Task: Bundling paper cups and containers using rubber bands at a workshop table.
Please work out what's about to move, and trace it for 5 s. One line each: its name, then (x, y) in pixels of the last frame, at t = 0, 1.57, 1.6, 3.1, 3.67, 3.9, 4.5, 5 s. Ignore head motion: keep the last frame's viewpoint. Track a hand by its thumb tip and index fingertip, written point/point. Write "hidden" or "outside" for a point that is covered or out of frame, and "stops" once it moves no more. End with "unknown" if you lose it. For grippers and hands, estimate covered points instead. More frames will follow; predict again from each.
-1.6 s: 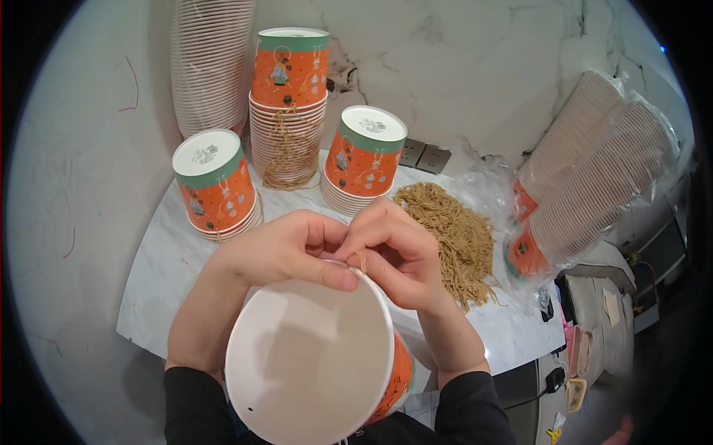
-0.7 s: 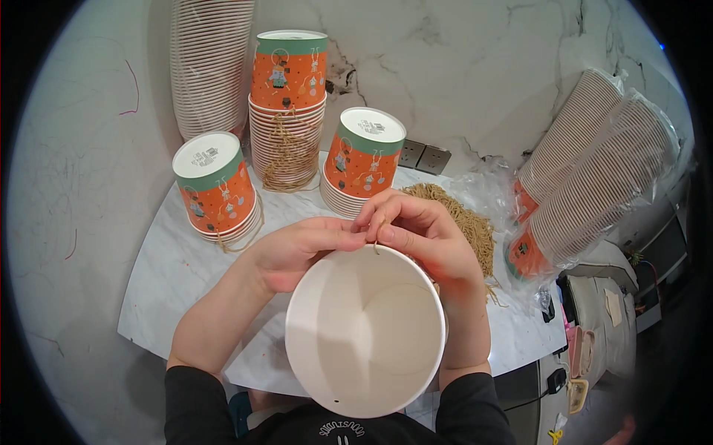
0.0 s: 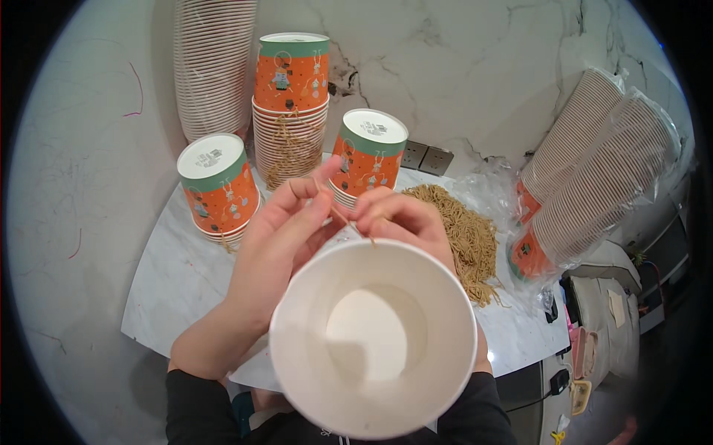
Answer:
orange paper bucket with white interior: (373, 337) (366, 299) (367, 298) (358, 311) stops
piece of tan twine: (349, 222) (355, 228) (356, 228) (354, 239) (348, 233) (350, 236) (348, 243) (348, 245)
left hand: (320, 194)/(325, 198) (349, 220)/(349, 219) (349, 220)/(349, 220) (348, 222)/(346, 226) (335, 209)/(338, 218) (343, 213)/(343, 220) (346, 238)/(350, 232) (347, 236)/(351, 232)
right hand: (372, 227)/(361, 227) (361, 222)/(370, 214) (363, 219)/(372, 211) (340, 250)/(361, 234) (356, 234)/(355, 228) (356, 235)/(354, 228) (354, 245)/(359, 239) (357, 246)/(360, 240)

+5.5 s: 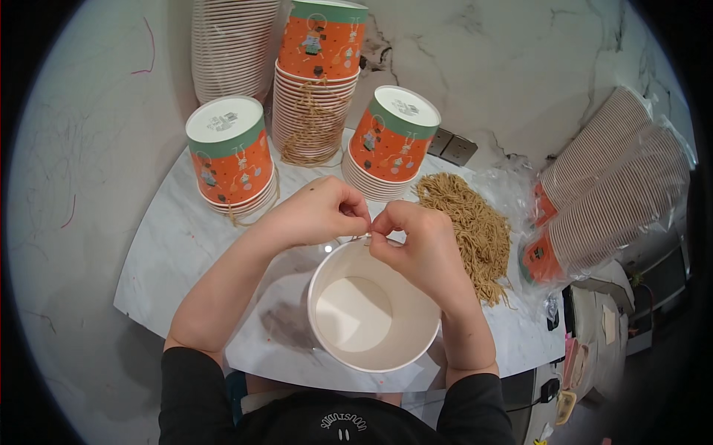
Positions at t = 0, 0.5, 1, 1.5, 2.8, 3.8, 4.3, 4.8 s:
left hand: (361, 228)/(358, 228) (366, 217)/(365, 226) (372, 219)/(366, 232) (371, 217)/(363, 230) (374, 216)/(365, 228) (370, 212)/(361, 226) (364, 226)/(358, 233) (367, 226)/(361, 221)

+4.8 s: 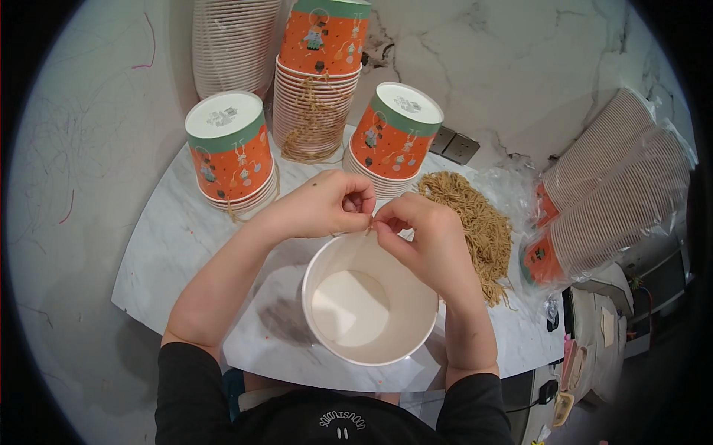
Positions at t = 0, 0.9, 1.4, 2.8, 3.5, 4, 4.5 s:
orange paper bucket with white interior: (369, 298) (374, 281) (375, 279) (368, 294) (357, 306) (364, 311) (359, 296)
piece of tan twine: (370, 226) (379, 209) (377, 209) (350, 222) (344, 224) (342, 227) (343, 219)
left hand: (367, 224)/(361, 218) (377, 206)/(370, 200) (371, 207)/(365, 198) (362, 201)/(355, 202) (354, 208)/(350, 207) (358, 208)/(357, 196) (360, 203)/(356, 180)
right hand: (381, 230)/(384, 220) (385, 206)/(389, 208) (381, 208)/(383, 209) (370, 230)/(376, 228) (368, 239)/(372, 237) (363, 220)/(366, 228) (353, 206)/(355, 220)

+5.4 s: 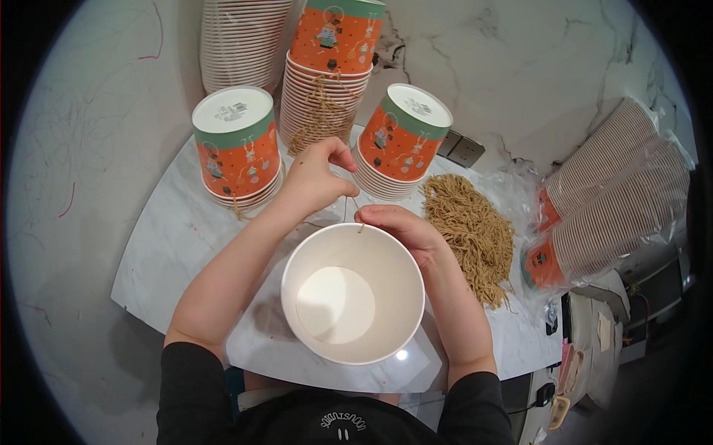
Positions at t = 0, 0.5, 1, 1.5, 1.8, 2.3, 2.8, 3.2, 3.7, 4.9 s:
orange paper bucket with white interior: (352, 294) (347, 300) (340, 307) (340, 307) (340, 307) (341, 298) (382, 260) (376, 263) (372, 262) (352, 286)
piece of tan twine: (345, 211) (354, 213) (371, 200) (404, 212) (410, 218) (458, 257) (436, 233) (416, 225) (413, 221) (390, 211)
left hand: (354, 191)/(345, 169) (359, 196)/(350, 171) (348, 220)/(345, 194) (334, 231)/(338, 212) (332, 229)/(336, 212) (328, 388)/(360, 357) (381, 224)/(399, 210) (377, 247)/(414, 193) (389, 238)/(409, 182) (379, 220)/(376, 210)
right hand: (364, 215)/(356, 219) (368, 197)/(344, 222) (458, 161)/(453, 166) (526, 176)/(515, 172) (538, 199)/(523, 189) (511, 213)/(518, 207) (437, 244)/(451, 234) (422, 233)/(437, 224) (418, 232)/(433, 222) (402, 228)/(400, 220)

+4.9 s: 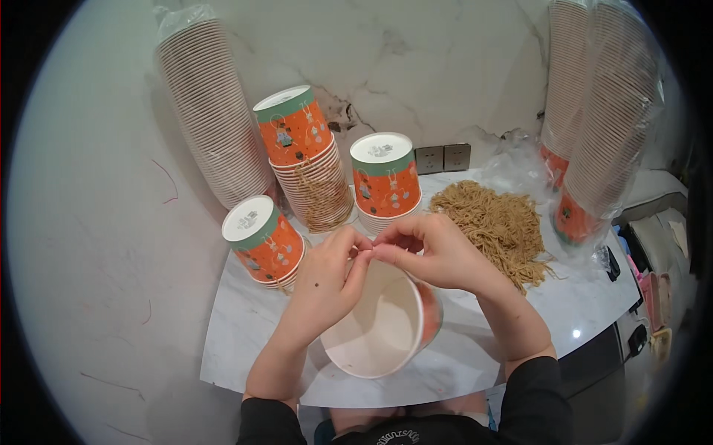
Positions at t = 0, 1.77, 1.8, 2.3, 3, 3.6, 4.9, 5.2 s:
orange paper bucket with white interior: (382, 315) (408, 321) (408, 321) (409, 323) (405, 323) (402, 322) (407, 329) (405, 330)
piece of tan twine: (371, 247) (375, 261) (375, 261) (376, 260) (371, 266) (371, 266) (367, 275) (369, 275)
left hand: (366, 257)/(362, 250) (371, 261)/(361, 258) (373, 261)/(362, 258) (373, 261)/(372, 255) (370, 255)/(367, 256) (368, 254)/(367, 256) (375, 263)/(377, 266) (371, 272)/(374, 273)
right hand: (382, 255)/(383, 250) (383, 259)/(383, 256) (382, 260)/(383, 256) (384, 262)/(381, 248) (377, 270)/(384, 262) (376, 267)/(384, 265) (376, 277)/(380, 268) (378, 273)/(378, 262)

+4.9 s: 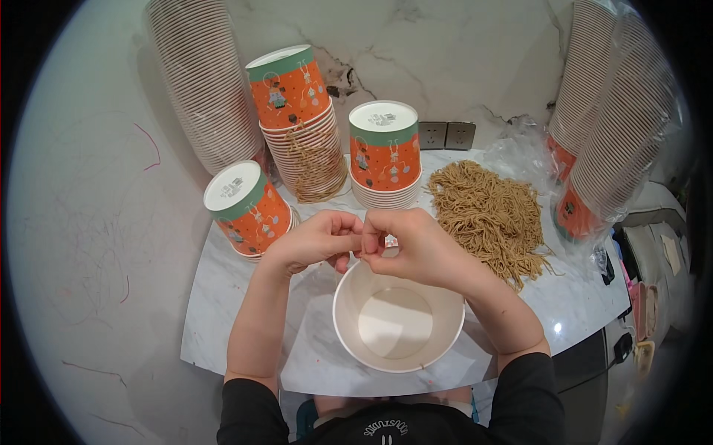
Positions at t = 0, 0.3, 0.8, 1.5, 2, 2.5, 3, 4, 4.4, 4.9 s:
orange paper bucket with white interior: (399, 315) (396, 316) (396, 316) (396, 297) (394, 296) (395, 295) (393, 295) (391, 296) (392, 306) (388, 309)
piece of tan twine: (361, 256) (363, 256) (369, 252) (376, 234) (378, 233) (377, 233) (372, 233) (370, 233) (363, 237) (361, 244)
left hand: (370, 242)/(371, 245) (364, 252)/(368, 253) (361, 255)/(365, 249) (371, 233)/(366, 229) (373, 231)/(366, 229) (373, 230)/(366, 226) (367, 231)/(359, 226) (364, 230)/(360, 229) (357, 224)/(352, 224) (359, 235)/(352, 234)
right hand: (371, 259)/(376, 249) (373, 254)/(374, 243) (379, 248)/(377, 237) (381, 229)/(385, 221) (378, 226)/(384, 215) (381, 231)/(389, 215) (379, 232)/(392, 212) (374, 235)/(386, 211) (374, 246)/(376, 223) (368, 254)/(371, 233)

